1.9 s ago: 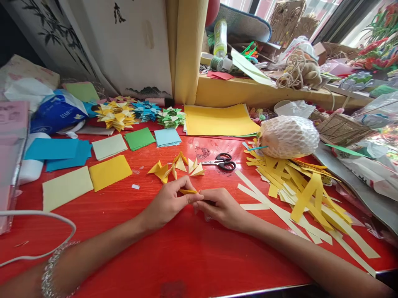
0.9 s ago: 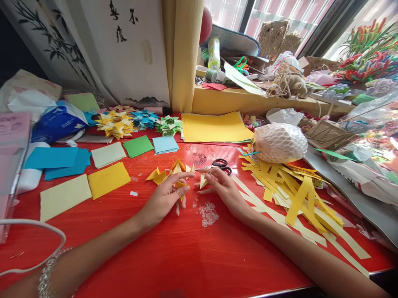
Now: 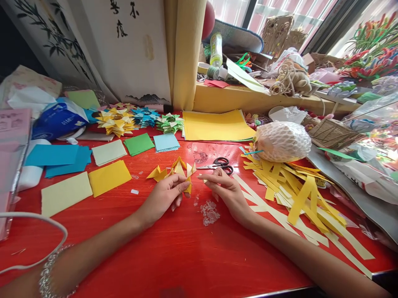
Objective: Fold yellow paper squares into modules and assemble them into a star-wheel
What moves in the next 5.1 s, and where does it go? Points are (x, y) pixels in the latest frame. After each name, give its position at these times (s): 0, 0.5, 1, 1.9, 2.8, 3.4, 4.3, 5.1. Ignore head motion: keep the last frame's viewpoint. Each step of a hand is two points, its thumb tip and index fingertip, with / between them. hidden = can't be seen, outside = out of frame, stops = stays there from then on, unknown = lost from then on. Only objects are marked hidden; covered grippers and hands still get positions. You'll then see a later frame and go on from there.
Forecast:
pale yellow folded paper module: (205, 180) (206, 178) (203, 177) (202, 179) (208, 182) (208, 185) (206, 196) (205, 197)
left hand: (192, 182)/(190, 188) (194, 185)/(191, 185) (194, 186)/(193, 185) (196, 187)/(195, 185) (194, 186)/(192, 186) (191, 189)/(189, 189) (191, 189)/(188, 188) (193, 192)/(190, 192)
right hand: (207, 181)/(198, 176) (206, 182)/(202, 174) (206, 182)/(202, 169) (200, 188)/(200, 195) (206, 187)/(203, 189) (206, 190)/(200, 189) (209, 197)/(197, 193) (211, 198)/(197, 193)

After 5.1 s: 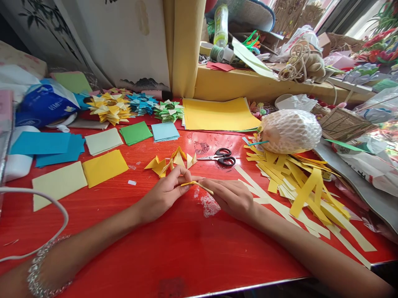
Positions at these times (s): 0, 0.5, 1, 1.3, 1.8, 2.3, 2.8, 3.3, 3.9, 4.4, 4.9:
yellow folded paper module: (188, 184) (188, 183) (188, 183) (190, 178) (188, 186) (186, 183) (189, 185) (188, 182) (179, 171) (167, 167) (168, 169)
pale yellow folded paper module: (206, 190) (200, 185) (207, 187) (208, 177) (205, 180) (201, 180) (201, 181) (197, 180) (187, 160) (173, 155) (174, 154)
yellow folded paper module: (179, 152) (179, 152) (179, 152) (179, 152) (179, 152) (179, 152) (179, 152) (179, 152) hidden hidden (190, 139)
left hand: (193, 183)/(190, 184) (192, 182)/(189, 183) (193, 183)/(192, 183) (193, 178)/(199, 180) (194, 177)/(199, 184) (190, 173)/(189, 189) (192, 176)/(190, 191) (195, 176)/(192, 187) (187, 167)/(184, 159) (169, 154)/(168, 153) (172, 157)/(172, 151)
right hand: (212, 190)/(197, 185) (210, 190)/(198, 186) (208, 187)/(198, 184) (207, 179)/(200, 182) (201, 181)/(197, 190) (200, 178)/(202, 195) (199, 179)/(198, 195) (200, 172)/(198, 187) (197, 155)/(196, 155) (182, 150)/(182, 138) (196, 135)/(190, 134)

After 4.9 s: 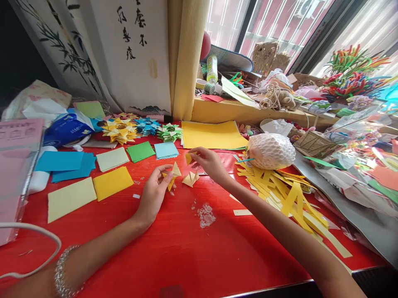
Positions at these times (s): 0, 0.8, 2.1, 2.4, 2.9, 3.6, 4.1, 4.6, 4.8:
yellow folded paper module: (170, 183) (180, 197) (178, 197) (178, 198) (179, 201) (182, 203) (182, 204) (180, 200) (180, 201)
pale yellow folded paper module: (175, 171) (188, 180) (186, 185) (186, 185) (188, 187) (189, 190) (185, 188) (179, 185) (178, 185)
yellow folded paper module: (188, 158) (196, 180) (199, 189) (199, 189) (199, 190) (199, 188) (195, 187) (188, 181) (188, 180)
pale yellow folded paper module: (193, 178) (193, 178) (193, 178) (193, 178) (193, 178) (193, 178) (193, 178) (201, 182) (199, 184)
left hand: (174, 173)/(174, 168) (187, 183)/(188, 186) (186, 183)/(187, 185) (186, 183)/(186, 184) (189, 187)/(190, 188) (190, 191)/(191, 186) (192, 189)/(190, 191) (189, 185)/(185, 185) (188, 184)/(187, 181)
right hand: (193, 154)/(188, 153) (200, 184)/(197, 181) (198, 185)/(198, 188) (198, 186)/(197, 189) (197, 187)/(197, 191) (196, 189)/(191, 187) (199, 177)/(197, 171) (203, 178)/(204, 179) (200, 183)/(197, 175)

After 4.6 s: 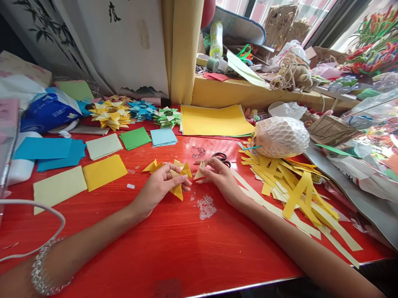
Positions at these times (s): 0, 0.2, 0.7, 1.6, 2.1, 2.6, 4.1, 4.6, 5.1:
yellow folded paper module: (177, 192) (177, 192) (175, 193) (173, 196) (173, 199) (168, 198) stops
yellow folded paper module: (186, 171) (186, 170) (185, 172) (186, 176) (187, 182) (183, 180) stops
pale yellow folded paper module: (200, 171) (198, 174) (200, 171) (200, 173) (202, 175) (200, 178) stops
right hand: (203, 167)/(204, 168) (200, 173)/(197, 164) (204, 171)/(197, 169) (198, 178)/(196, 179) (199, 177)/(198, 185) (198, 179)/(198, 195) (196, 181)/(200, 201) stops

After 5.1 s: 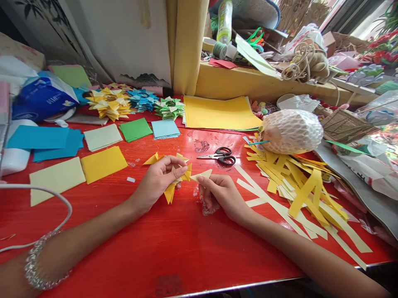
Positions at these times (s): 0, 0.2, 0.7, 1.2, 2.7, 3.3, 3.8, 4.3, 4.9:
yellow folded paper module: (169, 193) (170, 194) (178, 201) (189, 214) (192, 239) (194, 225) (205, 212) (203, 217) (188, 211)
pale yellow folded paper module: hidden hidden (182, 188) (187, 201) (187, 221) (187, 211) (190, 204) (189, 207) (180, 199)
yellow folded paper module: (187, 172) (186, 172) (189, 177) (191, 184) (192, 206) (190, 196) (190, 193) (191, 196) (183, 189)
pale yellow folded paper module: (203, 175) (202, 176) (201, 177) (205, 186) (203, 199) (199, 187) (192, 177) (195, 180) (191, 176)
yellow folded paper module: (158, 162) (158, 162) (158, 162) (158, 162) (157, 167) (191, 155) (194, 169) (205, 169) (207, 166)
left hand: (188, 168)/(186, 168) (188, 169)/(185, 168) (189, 174)/(189, 167) (202, 188)/(195, 192) (202, 206)/(198, 203) (198, 192)/(198, 183) (198, 182)/(198, 175) (197, 184)/(201, 173) (193, 176)/(196, 167)
right hand: (199, 175)/(202, 195) (198, 176)/(201, 195) (197, 178)/(197, 197) (214, 156)/(204, 170) (160, 158)/(156, 155) (197, 149)/(189, 151) (201, 172)/(194, 159) (207, 162)/(203, 169) (210, 170)/(208, 164)

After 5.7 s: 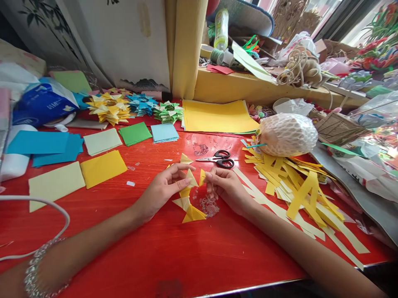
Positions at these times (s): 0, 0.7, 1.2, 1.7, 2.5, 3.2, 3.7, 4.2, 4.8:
yellow folded paper module: (193, 214) (191, 216) (184, 215) (181, 216) (182, 217) (181, 217) (188, 218) (187, 215) (192, 217)
left hand: (192, 178)/(193, 170) (197, 182)/(194, 187) (189, 175)/(188, 187) (191, 175)/(189, 186) (191, 177)/(190, 185) (191, 177)/(191, 187) (193, 180)/(192, 188) (189, 177)/(188, 186) (192, 180)/(192, 185)
right hand: (206, 174)/(213, 184) (211, 175)/(202, 166) (203, 180)/(198, 170) (203, 180)/(206, 175) (206, 179)/(208, 175) (206, 180)/(207, 178) (204, 181)/(206, 178) (201, 179)/(205, 196) (199, 180)/(205, 197)

